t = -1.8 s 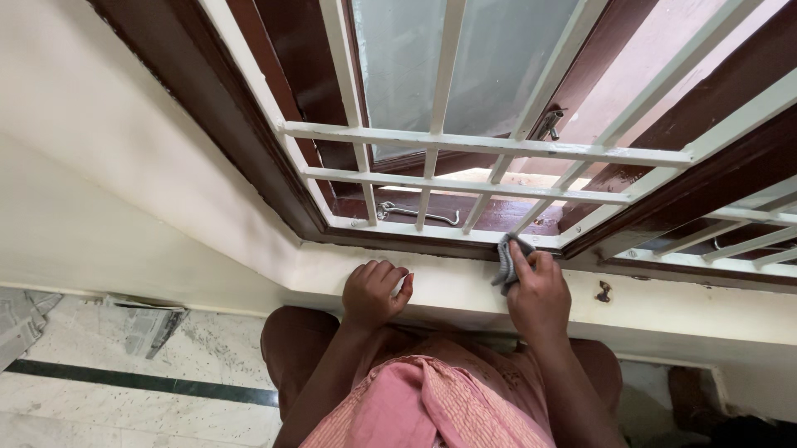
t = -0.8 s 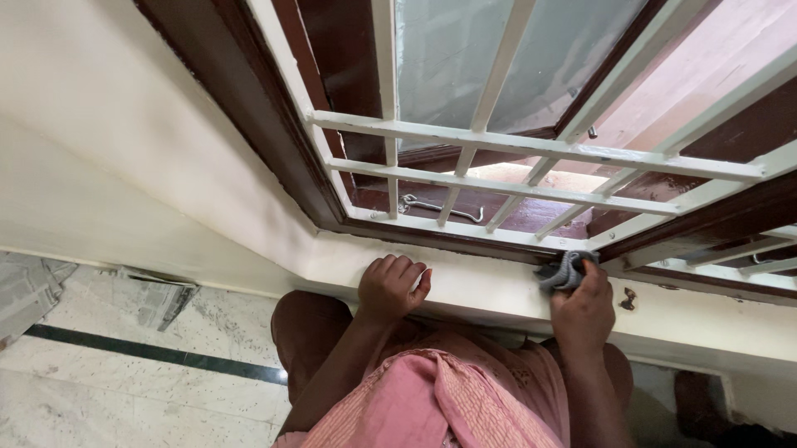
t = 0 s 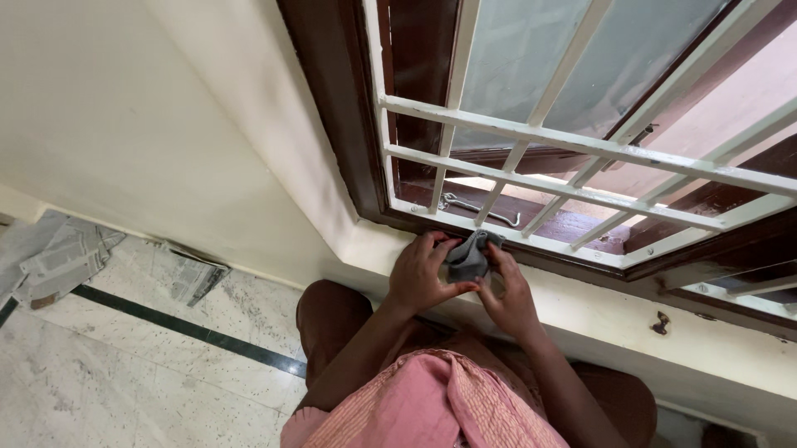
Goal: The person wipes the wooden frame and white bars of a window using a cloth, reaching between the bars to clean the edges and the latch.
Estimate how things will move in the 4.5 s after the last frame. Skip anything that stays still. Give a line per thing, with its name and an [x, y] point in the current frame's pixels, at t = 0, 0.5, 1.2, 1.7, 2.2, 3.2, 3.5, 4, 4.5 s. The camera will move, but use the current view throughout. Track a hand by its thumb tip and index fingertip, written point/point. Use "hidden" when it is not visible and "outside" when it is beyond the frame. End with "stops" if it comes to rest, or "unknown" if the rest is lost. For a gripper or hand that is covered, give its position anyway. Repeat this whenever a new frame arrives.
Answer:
grey cloth: [471, 256] [458, 247] [464, 248] [452, 250] [459, 242] [456, 234] stops
left hand: [476, 289]/[453, 241] [436, 248]/[426, 232] [460, 251]/[462, 230] [463, 280]/[460, 270] [476, 256]/[478, 239] [475, 257]/[479, 228] [474, 259]/[478, 229] [476, 259]/[478, 230] [473, 257]/[473, 235]
right hand: [477, 282]/[490, 244] [487, 274]/[495, 243] [487, 273]/[494, 244] [491, 271]/[494, 242] [500, 268]/[501, 253] [482, 273]/[482, 263] stops

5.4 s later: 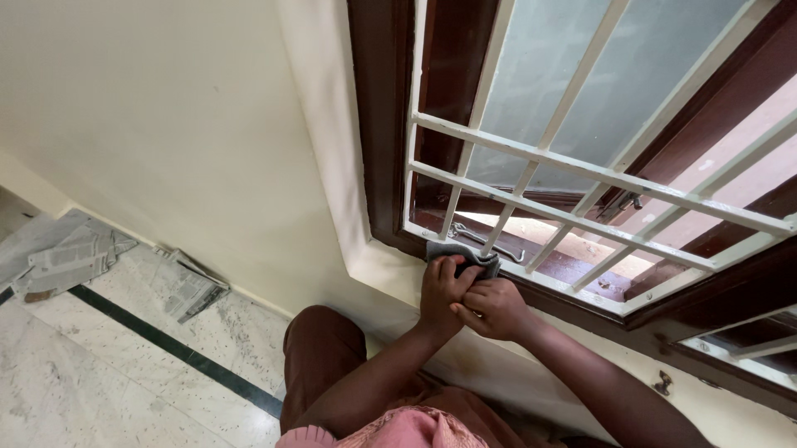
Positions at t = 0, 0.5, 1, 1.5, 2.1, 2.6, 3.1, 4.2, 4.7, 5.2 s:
grey cloth: [463, 259] [460, 256] [432, 247] [396, 237] [506, 277] [447, 257] [414, 242] [407, 245] [399, 220] [414, 168]
left hand: [475, 286]/[475, 265] [473, 282]/[471, 263] [439, 266]/[442, 248] [401, 249]/[396, 231] [501, 288]/[491, 266] [439, 262]/[434, 244] [407, 243]/[398, 235] [392, 245]/[390, 228] [382, 223]/[371, 212] [408, 165]/[386, 138]
right hand: [456, 308]/[477, 310] [452, 316]/[472, 308] [449, 313]/[462, 306] [449, 319]/[459, 314] [448, 338]/[474, 336] [449, 333]/[480, 332] [448, 333]/[467, 328] [451, 332]/[467, 329] stops

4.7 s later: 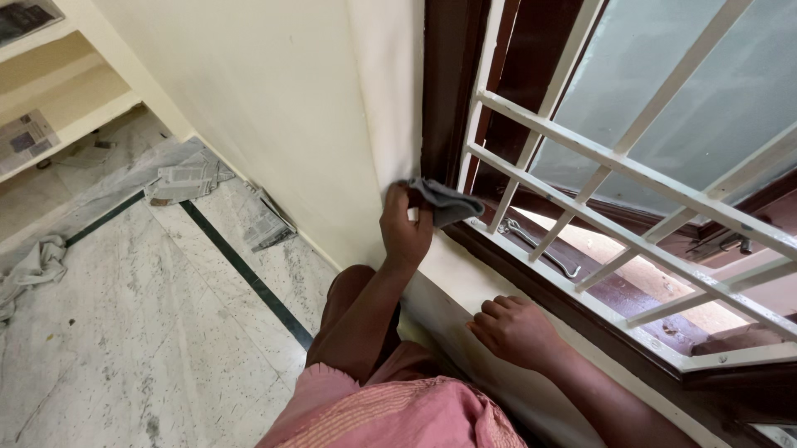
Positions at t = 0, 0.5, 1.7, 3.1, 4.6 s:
grey cloth: [442, 202] [465, 150] [441, 205] [436, 196] [435, 170]
left hand: [424, 201]/[416, 188] [461, 147]/[442, 114] [453, 229]/[449, 204] [447, 225]/[444, 211] [444, 185]/[443, 161]
right hand: [470, 327]/[487, 326] [473, 327]/[486, 326] [483, 304]/[490, 299] stops

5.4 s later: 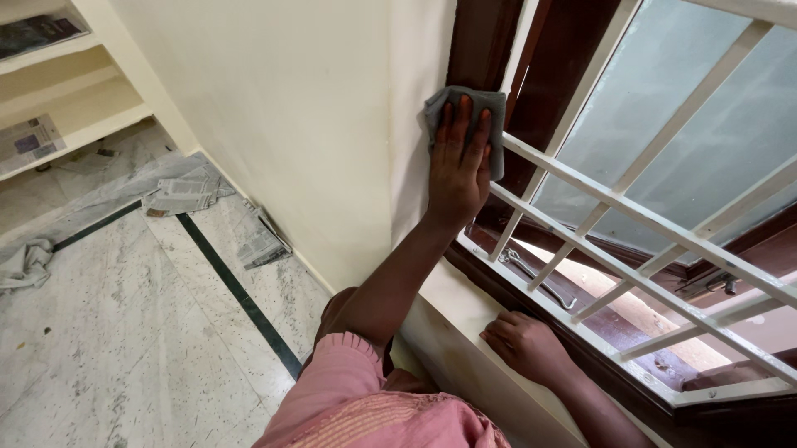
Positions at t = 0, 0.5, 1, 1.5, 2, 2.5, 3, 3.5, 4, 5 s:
grey cloth: [466, 128] [459, 169] [459, 182] [458, 163] [454, 203] [458, 192] [453, 210] [448, 219] [457, 179] [463, 159]
left hand: [489, 145]/[488, 111] [468, 189]/[472, 163] [464, 205]/[472, 175] [465, 187]/[482, 160] [462, 223]/[472, 204] [474, 218]/[488, 196] [464, 227]/[477, 213] [443, 234]/[457, 218] [462, 198]/[471, 171] [479, 176]/[479, 145]

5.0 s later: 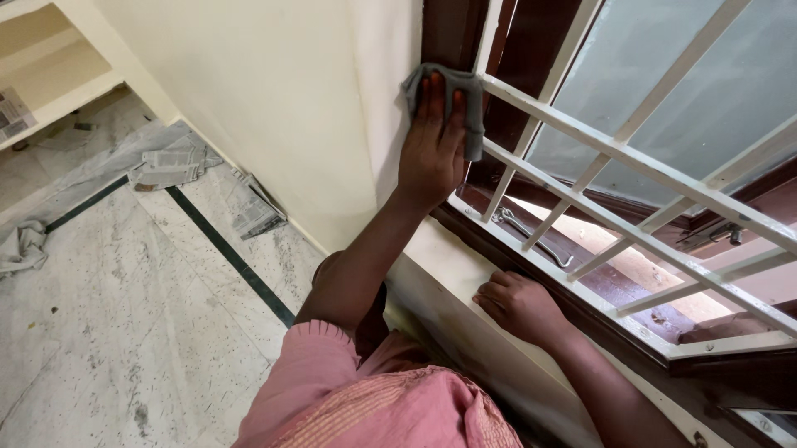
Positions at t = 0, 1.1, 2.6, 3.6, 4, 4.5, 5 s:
grey cloth: [445, 107] [445, 111] [508, 254] [575, 227] [550, 242] [470, 203] [509, 208]
metal window hook latch: [536, 239] [536, 239] [536, 239] [509, 221] [508, 212] stops
left hand: [464, 126]/[461, 90] [454, 131]/[460, 95] [502, 264]/[514, 253] [580, 221]/[567, 201] [539, 242]/[537, 221] [460, 209]/[469, 213] [510, 202]/[506, 186]

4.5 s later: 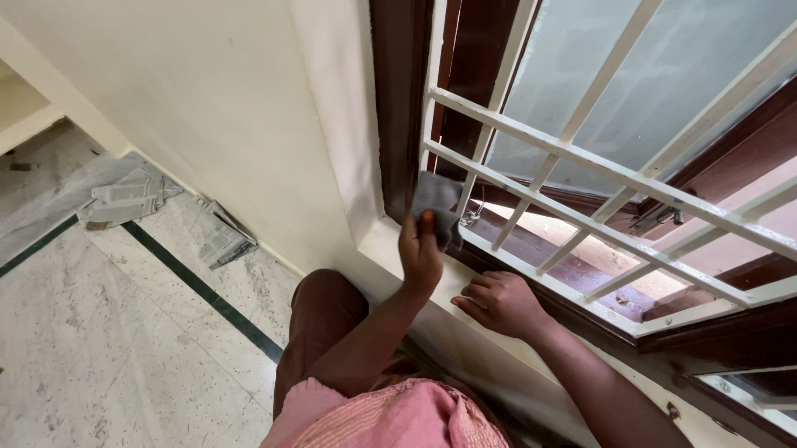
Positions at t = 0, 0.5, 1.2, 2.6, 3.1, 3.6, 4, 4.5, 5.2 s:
grey cloth: [437, 207] [475, 208] [472, 209] [583, 221] [539, 257] [642, 267] [594, 286] [643, 280] [713, 264]
left hand: [428, 213]/[437, 216] [475, 202]/[470, 187] [490, 235]/[481, 210] [602, 259]/[593, 244] [540, 281]/[542, 274] [645, 298]/[634, 284] [583, 305]/[590, 300] [654, 308]/[648, 293] [717, 291]/[751, 269]
right hand: [455, 303]/[468, 300] [457, 300]/[470, 299] [450, 328]/[464, 325] [457, 322]/[450, 305] [463, 317]/[452, 298] [462, 314]/[456, 309] [468, 315]/[457, 307] [457, 305]/[463, 303] [469, 310]/[459, 296]

